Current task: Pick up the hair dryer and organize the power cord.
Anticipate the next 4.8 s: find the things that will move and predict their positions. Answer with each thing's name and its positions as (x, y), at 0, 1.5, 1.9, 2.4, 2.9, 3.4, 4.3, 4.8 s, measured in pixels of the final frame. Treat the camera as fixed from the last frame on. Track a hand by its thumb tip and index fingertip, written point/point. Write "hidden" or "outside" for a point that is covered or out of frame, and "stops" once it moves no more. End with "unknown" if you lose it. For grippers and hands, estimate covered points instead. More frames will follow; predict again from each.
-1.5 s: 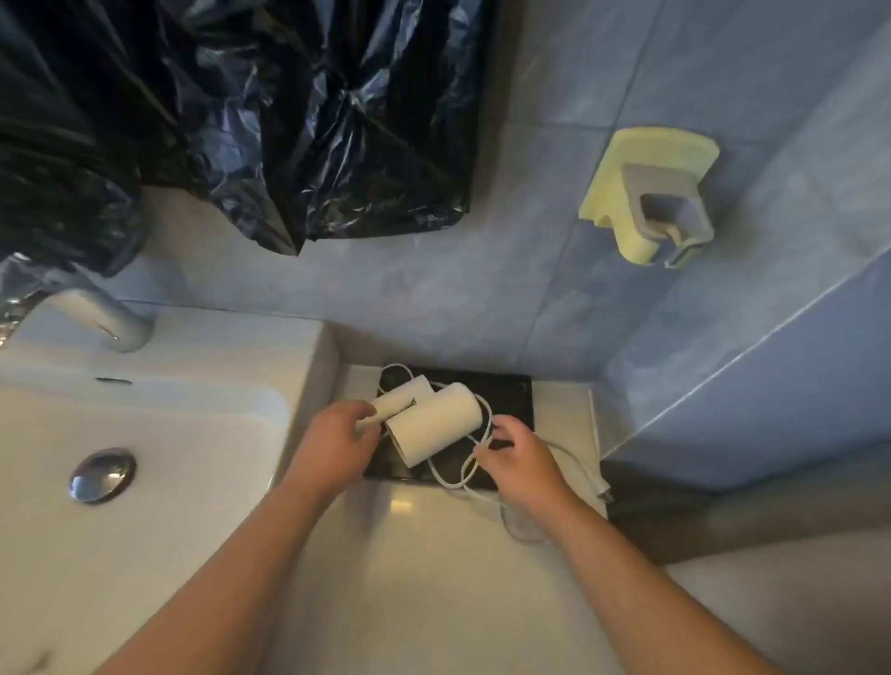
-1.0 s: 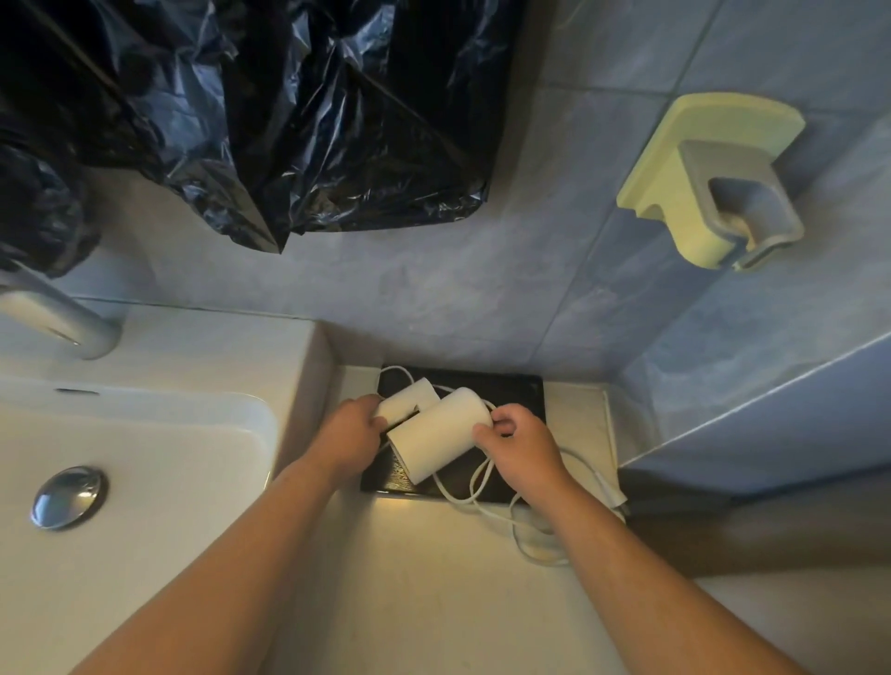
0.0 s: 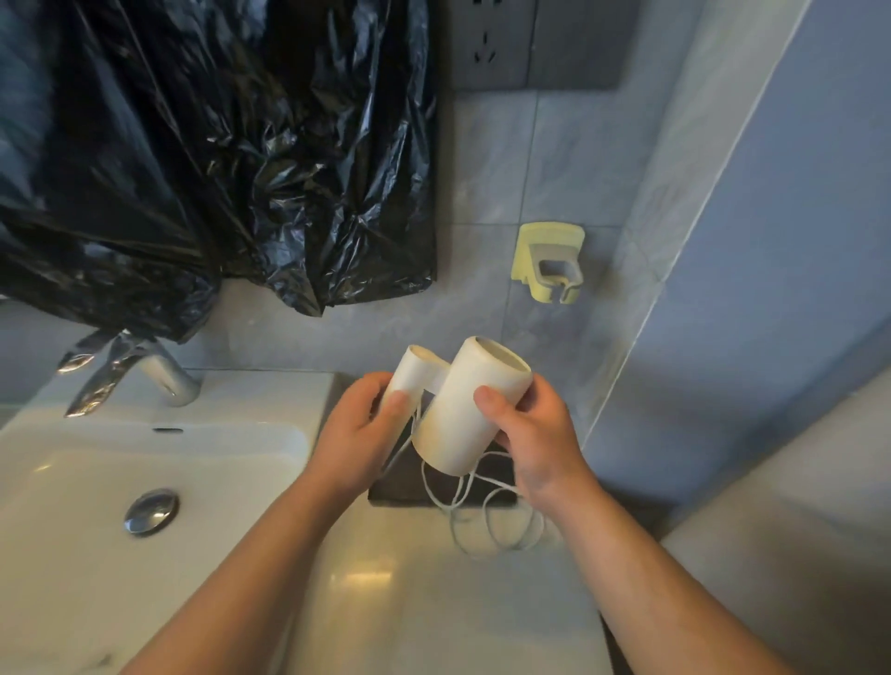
white hair dryer: (465, 404) (565, 415) (527, 314) (444, 332) (224, 286) (219, 342) (268, 371) (119, 370)
white power cord: (483, 504) (483, 504) (483, 504) (483, 504) (483, 504) (483, 504) (483, 504) (501, 338)
left hand: (408, 389)/(416, 391) (482, 433)/(428, 449) (471, 407)/(447, 438) (435, 434)/(397, 280) (139, 315)/(202, 296) (169, 478)/(245, 356) outside outside
right hand: (472, 394)/(486, 375) (542, 405)/(551, 332) (632, 407)/(583, 309) (545, 361)/(529, 190) (555, 398)/(548, 361) (639, 219)/(615, 195) outside/(210, 34) outside/(69, 23)

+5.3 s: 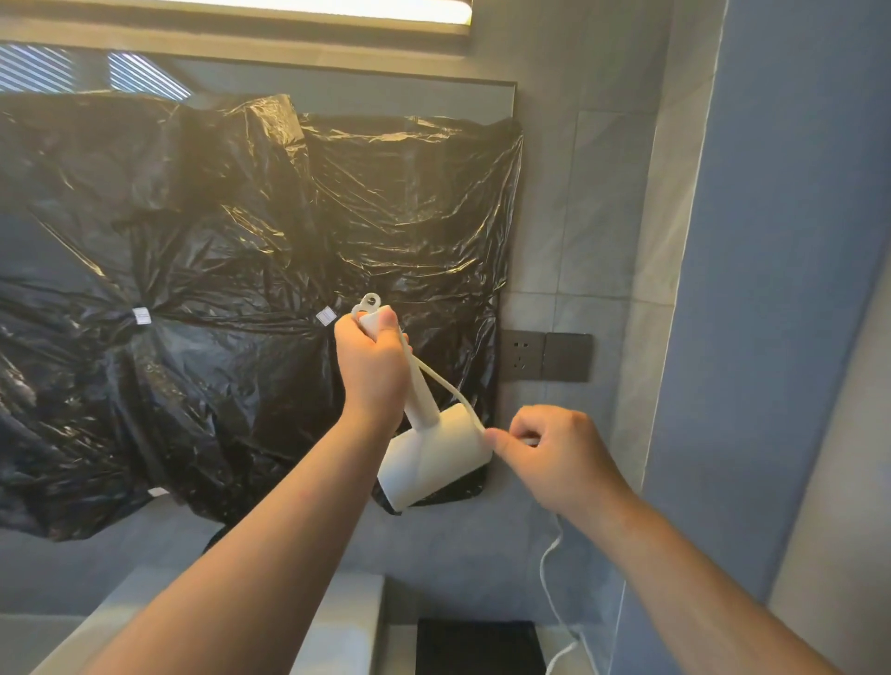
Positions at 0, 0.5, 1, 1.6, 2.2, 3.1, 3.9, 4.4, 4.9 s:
white hair dryer: (430, 450) (458, 436) (460, 429) (482, 427) (490, 423) (471, 351) (482, 469) (464, 381) (485, 371)
white power cord: (551, 536) (504, 555) (524, 569) (550, 554) (572, 529) (573, 522) (580, 521) (530, 541) (554, 525)
left hand: (382, 309)/(376, 311) (341, 335)/(350, 336) (350, 329)/(353, 328) (353, 341)/(348, 341) (443, 424)/(425, 393) (443, 365)/(431, 430) (447, 455)/(420, 450) (432, 398)/(412, 415) (455, 399)/(464, 437)
right hand: (484, 428)/(525, 457) (454, 480)/(466, 453) (452, 440)/(483, 421) (474, 428)/(501, 396) (480, 423)/(491, 384) (507, 417)/(534, 440) (504, 422)/(493, 421) (473, 426)/(464, 422) (513, 422)/(522, 421)

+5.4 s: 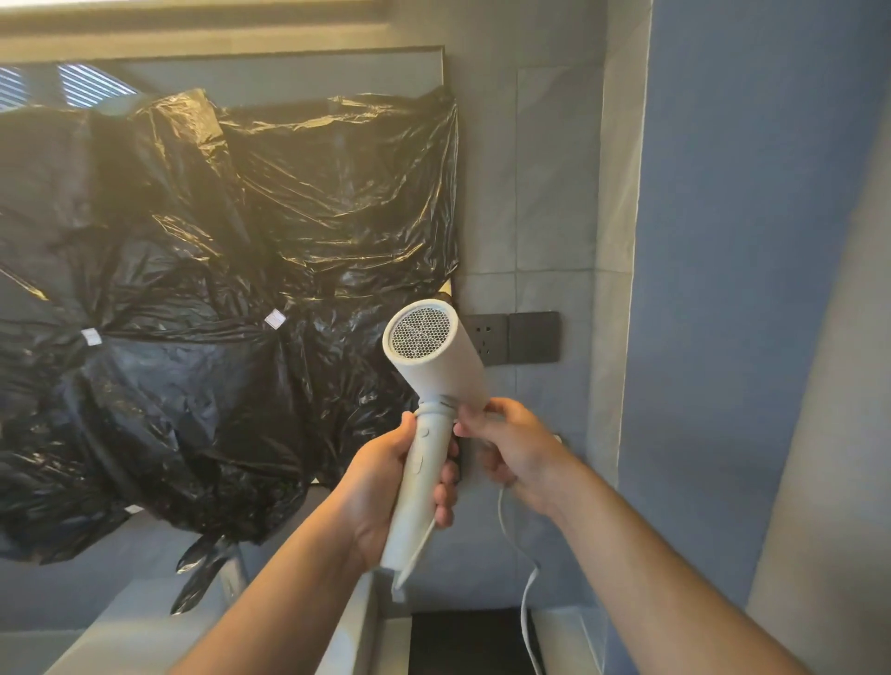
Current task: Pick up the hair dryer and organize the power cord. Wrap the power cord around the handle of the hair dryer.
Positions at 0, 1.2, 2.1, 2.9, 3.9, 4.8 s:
white hair dryer: (437, 373) (452, 444) (489, 442) (464, 435) (453, 430) (481, 432)
white power cord: (507, 529) (546, 545) (565, 561) (566, 554) (613, 541) (617, 554)
left hand: (417, 408)/(456, 458) (445, 476)/(497, 510) (463, 465)/(440, 510) (499, 463)/(469, 420) (489, 460)/(435, 417) (522, 478)/(461, 404)
right hand: (457, 407)/(462, 419) (485, 456)/(491, 432) (509, 453)/(511, 455) (518, 428)/(491, 426) (497, 448)/(516, 451) (506, 444)/(533, 456)

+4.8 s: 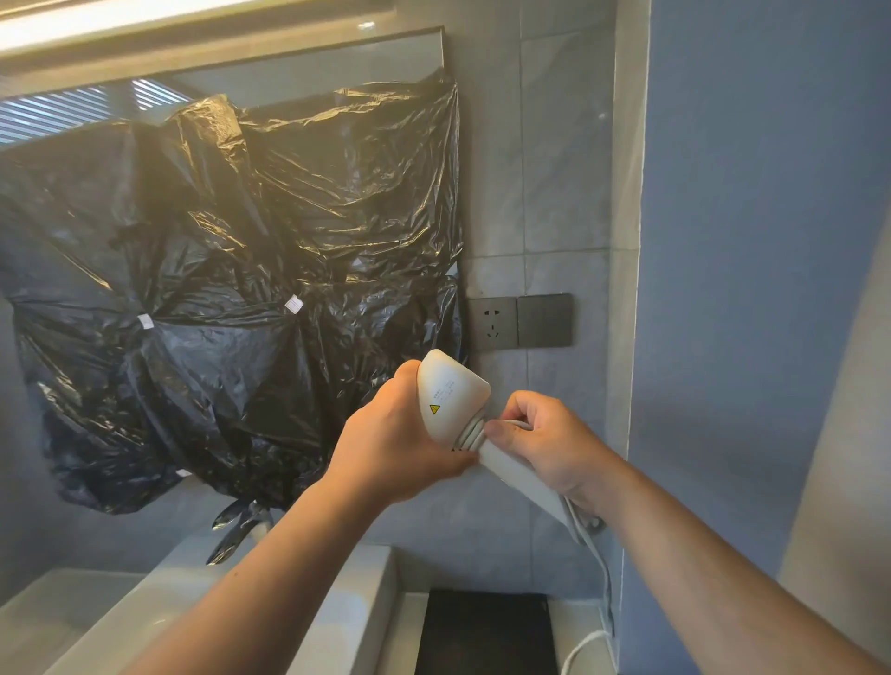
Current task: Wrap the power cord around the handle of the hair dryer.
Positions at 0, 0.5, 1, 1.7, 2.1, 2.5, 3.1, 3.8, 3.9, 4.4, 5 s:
white hair dryer: (454, 408) (430, 427) (371, 442) (346, 515) (359, 605) outside outside outside outside outside outside
white power cord: (585, 536) (514, 513) (430, 571) (421, 674) (400, 666) outside outside outside outside outside outside
left hand: (490, 454)/(437, 381) (442, 486)/(426, 385) (390, 489)/(376, 413) (384, 542)/(336, 496) (389, 641)/(352, 582) outside outside outside outside outside outside
right hand: (481, 421)/(506, 434) (466, 443)/(465, 450) (416, 469)/(414, 454) (394, 564)/(381, 576) (400, 663)/outside outside outside outside outside outside outside

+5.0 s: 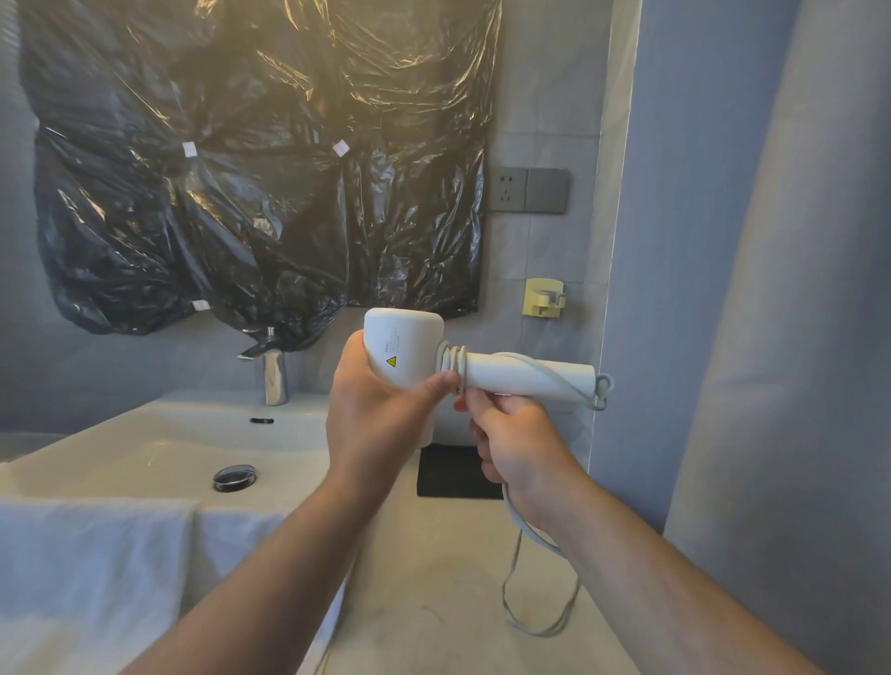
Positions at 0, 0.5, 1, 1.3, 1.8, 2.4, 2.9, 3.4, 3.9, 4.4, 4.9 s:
white hair dryer: (411, 360) (409, 381) (414, 392) (418, 376) (447, 389) (464, 393) (454, 400) (410, 364) (436, 387) (429, 395) (432, 403)
white power cord: (454, 366) (457, 377) (458, 416) (465, 400) (481, 428) (480, 428) (496, 427) (458, 379) (464, 433) (471, 434) (474, 444)
left hand: (454, 371)/(404, 347) (441, 377)/(422, 381) (447, 406)/(401, 369) (452, 390)/(412, 352) (477, 421)/(442, 353) (507, 454)/(440, 329) (488, 427)/(458, 356) (460, 378)/(397, 328) (457, 431)/(420, 327) (463, 427)/(439, 372) (461, 426)/(440, 376)
right hand: (470, 385)/(454, 405) (474, 385)/(461, 422) (477, 437)/(482, 439) (494, 429)/(504, 433) (489, 436)/(516, 445) (486, 426)/(507, 439) (540, 424)/(515, 419) (463, 437)/(456, 465) (471, 443)/(485, 439) (483, 414)/(492, 422) (494, 429)/(503, 440)

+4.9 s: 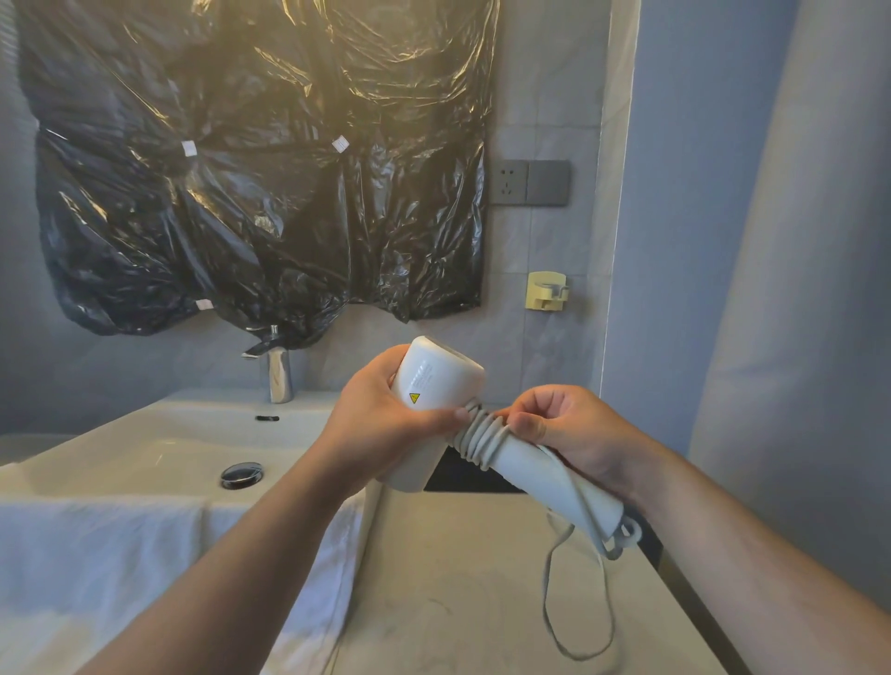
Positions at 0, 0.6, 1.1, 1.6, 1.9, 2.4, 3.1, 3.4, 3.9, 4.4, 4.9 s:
white hair dryer: (437, 395) (422, 392) (429, 379) (438, 397) (441, 400) (435, 410) (409, 382) (418, 379) (424, 389) (419, 380) (385, 361)
white power cord: (480, 436) (469, 391) (480, 407) (481, 436) (487, 440) (483, 441) (467, 395) (466, 418) (479, 429) (480, 395) (448, 375)
left hand: (467, 418)/(445, 369) (452, 383)/(433, 382) (469, 385)/(418, 343) (469, 418)/(441, 368) (472, 422)/(453, 377) (459, 427)/(445, 395) (448, 382)/(403, 363) (455, 401)/(415, 346) (450, 417)/(435, 358) (456, 385)/(430, 357) (427, 363)/(385, 339)
right hand: (500, 420)/(509, 431) (491, 421)/(491, 415) (500, 424)/(514, 448) (493, 447)/(504, 441) (503, 443)/(513, 439) (514, 425)/(512, 423) (484, 438)/(481, 456) (494, 425)/(480, 430) (500, 425)/(513, 417) (523, 391)/(523, 384) (478, 431)/(502, 469)

